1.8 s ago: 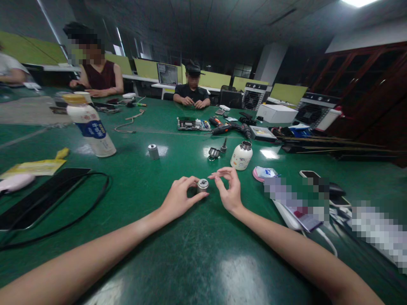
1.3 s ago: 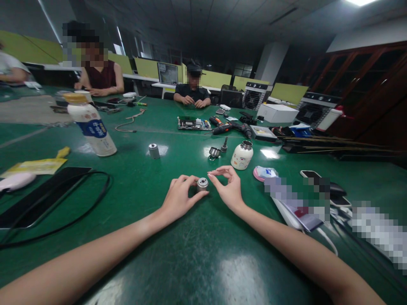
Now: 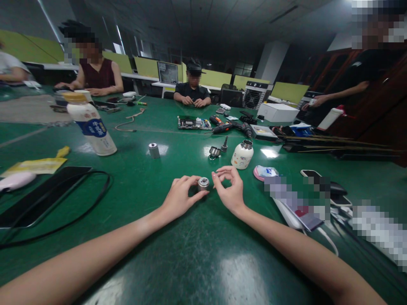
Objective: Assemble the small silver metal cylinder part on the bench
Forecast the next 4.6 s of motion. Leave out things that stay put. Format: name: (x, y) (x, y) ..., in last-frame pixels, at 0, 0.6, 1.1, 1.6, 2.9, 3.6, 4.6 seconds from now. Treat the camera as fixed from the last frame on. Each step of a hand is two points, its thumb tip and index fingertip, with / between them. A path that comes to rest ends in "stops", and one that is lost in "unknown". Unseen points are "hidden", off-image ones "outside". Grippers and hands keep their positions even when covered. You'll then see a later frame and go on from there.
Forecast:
right hand: (213, 174)/(216, 174) (209, 175)/(213, 173) (212, 182)/(213, 179) (211, 180)/(209, 182) (222, 178)/(214, 183) (222, 184)/(223, 195) (219, 181)/(211, 190)

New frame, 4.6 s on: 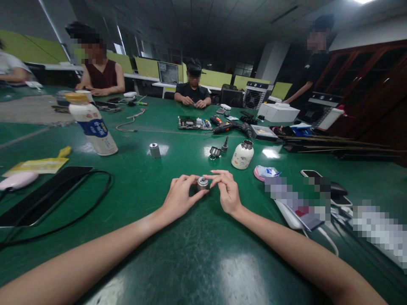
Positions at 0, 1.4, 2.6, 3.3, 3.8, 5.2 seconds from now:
right hand: (219, 181)/(212, 190) (217, 180)/(214, 183) (211, 175)/(217, 172) (211, 175)/(218, 173) (207, 183)/(210, 182) (221, 179)/(214, 182)

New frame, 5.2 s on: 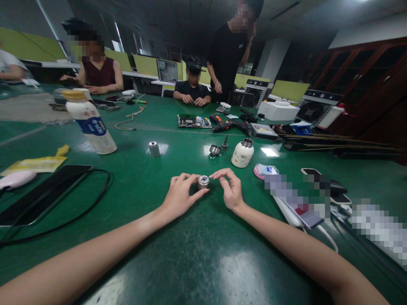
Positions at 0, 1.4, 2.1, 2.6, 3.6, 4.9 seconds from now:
left hand: (207, 191)/(204, 180) (199, 185)/(194, 170) (196, 173)/(199, 171) (189, 173)/(188, 171) unknown
right hand: (221, 177)/(214, 180) (206, 190)/(202, 172) (196, 194)/(199, 184) (197, 194)/(203, 185) (196, 195)/(203, 186) (197, 194)/(199, 186)

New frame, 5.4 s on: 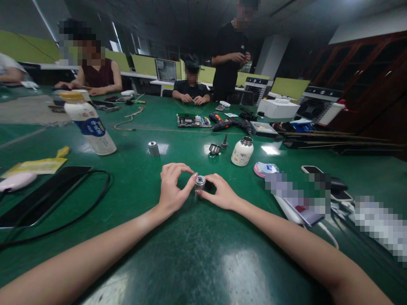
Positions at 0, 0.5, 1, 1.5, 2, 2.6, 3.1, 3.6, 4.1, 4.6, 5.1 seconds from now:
left hand: (196, 175)/(195, 174) (198, 176)/(200, 174) (189, 173)/(188, 173) (200, 178)/(202, 177) (195, 177)/(193, 175) (199, 176)/(201, 175) (190, 172)/(191, 170) (201, 179)/(204, 176) (199, 178)/(204, 173) (200, 177)/(200, 175) (193, 179)/(191, 175)

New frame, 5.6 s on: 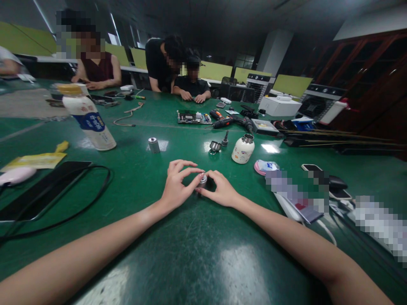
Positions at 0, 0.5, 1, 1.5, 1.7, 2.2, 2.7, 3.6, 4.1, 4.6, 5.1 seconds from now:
left hand: (201, 176)/(203, 174) (198, 175)/(197, 174) (202, 177)/(204, 173) (191, 172)/(192, 171) (191, 174)/(192, 174) (195, 177)/(196, 170) (202, 177)/(202, 175) (199, 178)/(200, 172) (191, 174)/(191, 164) unknown

